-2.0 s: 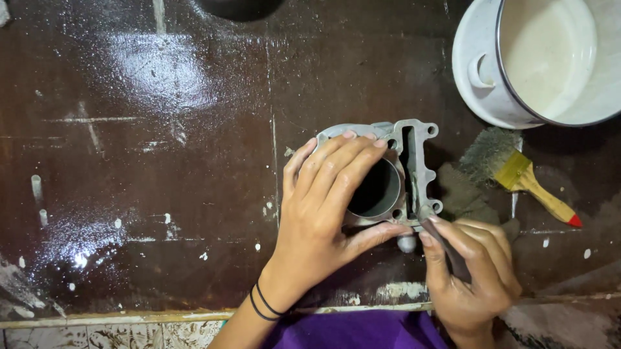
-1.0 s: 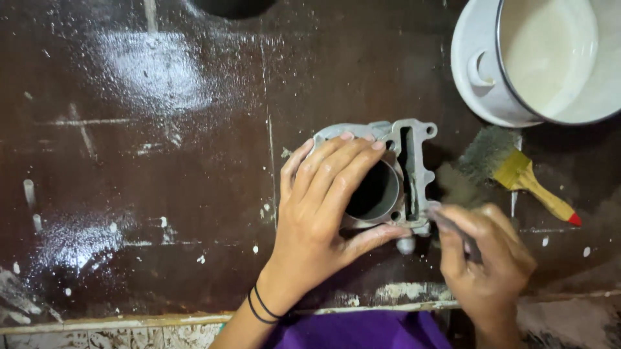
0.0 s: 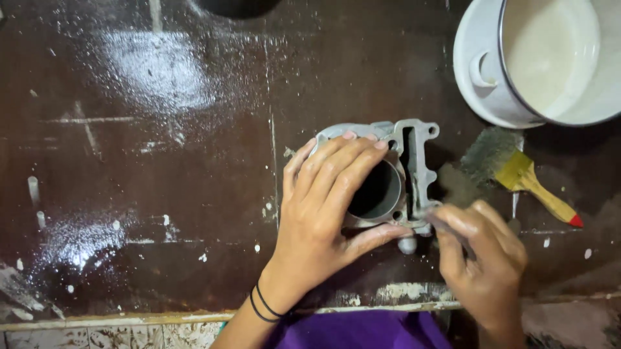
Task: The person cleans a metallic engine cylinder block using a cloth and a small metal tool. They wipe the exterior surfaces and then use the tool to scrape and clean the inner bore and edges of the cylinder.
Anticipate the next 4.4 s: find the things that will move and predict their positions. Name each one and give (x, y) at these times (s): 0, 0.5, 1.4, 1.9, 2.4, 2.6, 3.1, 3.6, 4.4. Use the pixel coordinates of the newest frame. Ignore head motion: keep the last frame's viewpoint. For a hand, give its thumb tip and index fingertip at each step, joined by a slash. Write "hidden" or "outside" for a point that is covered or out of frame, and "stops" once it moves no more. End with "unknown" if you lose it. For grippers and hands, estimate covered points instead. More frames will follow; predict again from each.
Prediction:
folded gray-brown sandpaper strip: (450, 229) (453, 228) (451, 243) (440, 247) (425, 201) (425, 206) (428, 175) (421, 149) (402, 141)
right hand: (443, 219)/(444, 209) (443, 213)/(445, 203) (445, 236)/(439, 227) (430, 239)/(437, 211) (424, 217)/(428, 171) (427, 223)/(430, 179) (433, 190)/(433, 145) (429, 170)/(420, 130) (412, 155)/(402, 126)

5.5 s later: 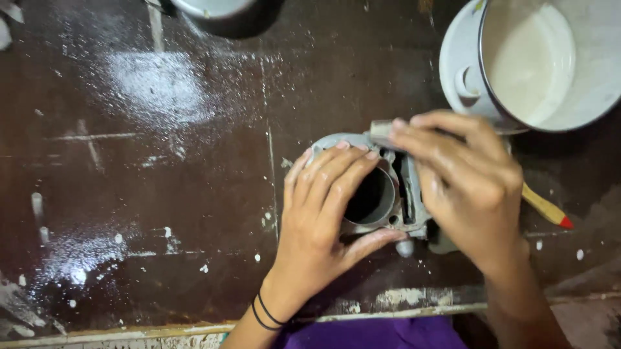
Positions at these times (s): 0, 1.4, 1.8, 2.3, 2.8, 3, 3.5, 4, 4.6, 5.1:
folded gray-brown sandpaper strip: (390, 137) (401, 131) (387, 143) (405, 144) (404, 141) (396, 157) (409, 136) (405, 158) (386, 141) (399, 162)
right hand: (414, 146)/(398, 126) (429, 141)/(407, 122) (412, 167)/(393, 149) (410, 181)/(407, 131) (409, 179)/(411, 126) (399, 200)/(405, 150) (403, 173)/(421, 117) (406, 202)/(419, 147) (402, 179)/(395, 128) (409, 186)/(418, 147)

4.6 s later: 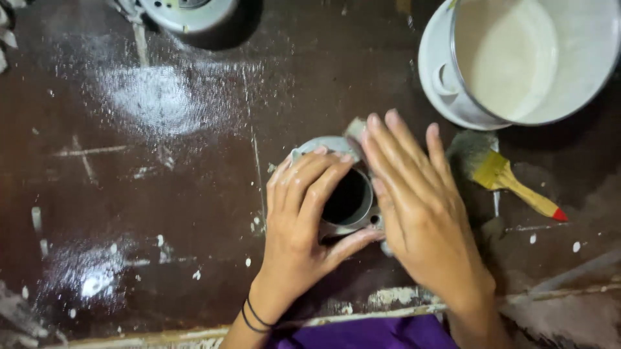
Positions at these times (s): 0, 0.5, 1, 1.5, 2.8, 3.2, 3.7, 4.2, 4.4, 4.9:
folded gray-brown sandpaper strip: (361, 143) (373, 163) (383, 139) (381, 177) (375, 152) (372, 132) (379, 154) (400, 182) (401, 184) (401, 192)
left hand: (378, 231)/(343, 162) (379, 234)/(344, 163) (378, 232)/(344, 161) (378, 232)/(344, 161) (374, 228)/(348, 161) (376, 229)/(348, 159) (376, 245)/(349, 161) (381, 190)/(406, 147) (379, 182)/(392, 149) (378, 185)/(399, 158)
right hand: (378, 180)/(368, 130) (386, 186)/(389, 148) (383, 179)/(391, 123) (390, 224)/(392, 173) (365, 212)/(390, 143) (372, 193)/(388, 129) (397, 184)/(396, 152) (390, 197)/(403, 159) (400, 219)/(410, 182) (411, 224)/(404, 174)

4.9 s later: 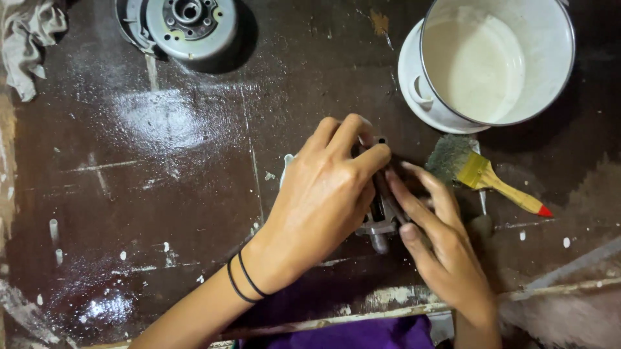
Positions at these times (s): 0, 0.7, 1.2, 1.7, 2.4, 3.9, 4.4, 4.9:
folded gray-brown sandpaper strip: (388, 192) (380, 180) (377, 182) (374, 178) (375, 175) (372, 184) (369, 176) (368, 182)
left hand: (366, 185)/(382, 159) (359, 156)/(374, 134) (350, 156)/(375, 139) (349, 156)/(361, 137) (379, 132)/(373, 122) (376, 142)/(355, 134) (374, 134)/(348, 125) (368, 144)/(339, 138)
right hand: (400, 222)/(393, 178) (361, 223)/(387, 143) (356, 217)/(385, 142) (356, 214)/(383, 134) (352, 222)/(383, 164) (389, 199)/(396, 203) (385, 190)/(391, 193) (383, 200)/(389, 198)

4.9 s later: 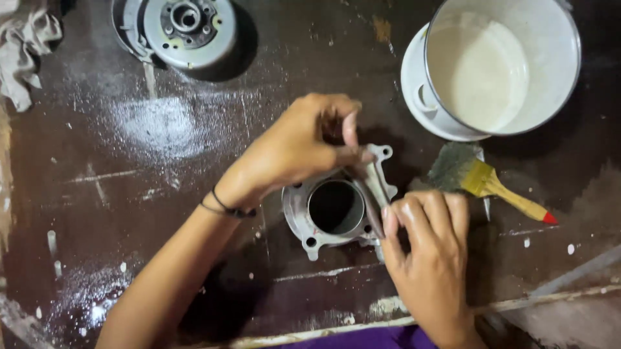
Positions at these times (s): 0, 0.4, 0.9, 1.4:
folded gray-brown sandpaper strip: (373, 196) (371, 189) (382, 191) (387, 178)
left hand: (373, 156)/(342, 150) (375, 151)/(345, 140) (383, 148)/(351, 140) (388, 136)/(360, 127)
right hand: (388, 214)/(394, 212) (386, 202)/(395, 201) (402, 210)/(405, 209) (401, 201)/(409, 201)

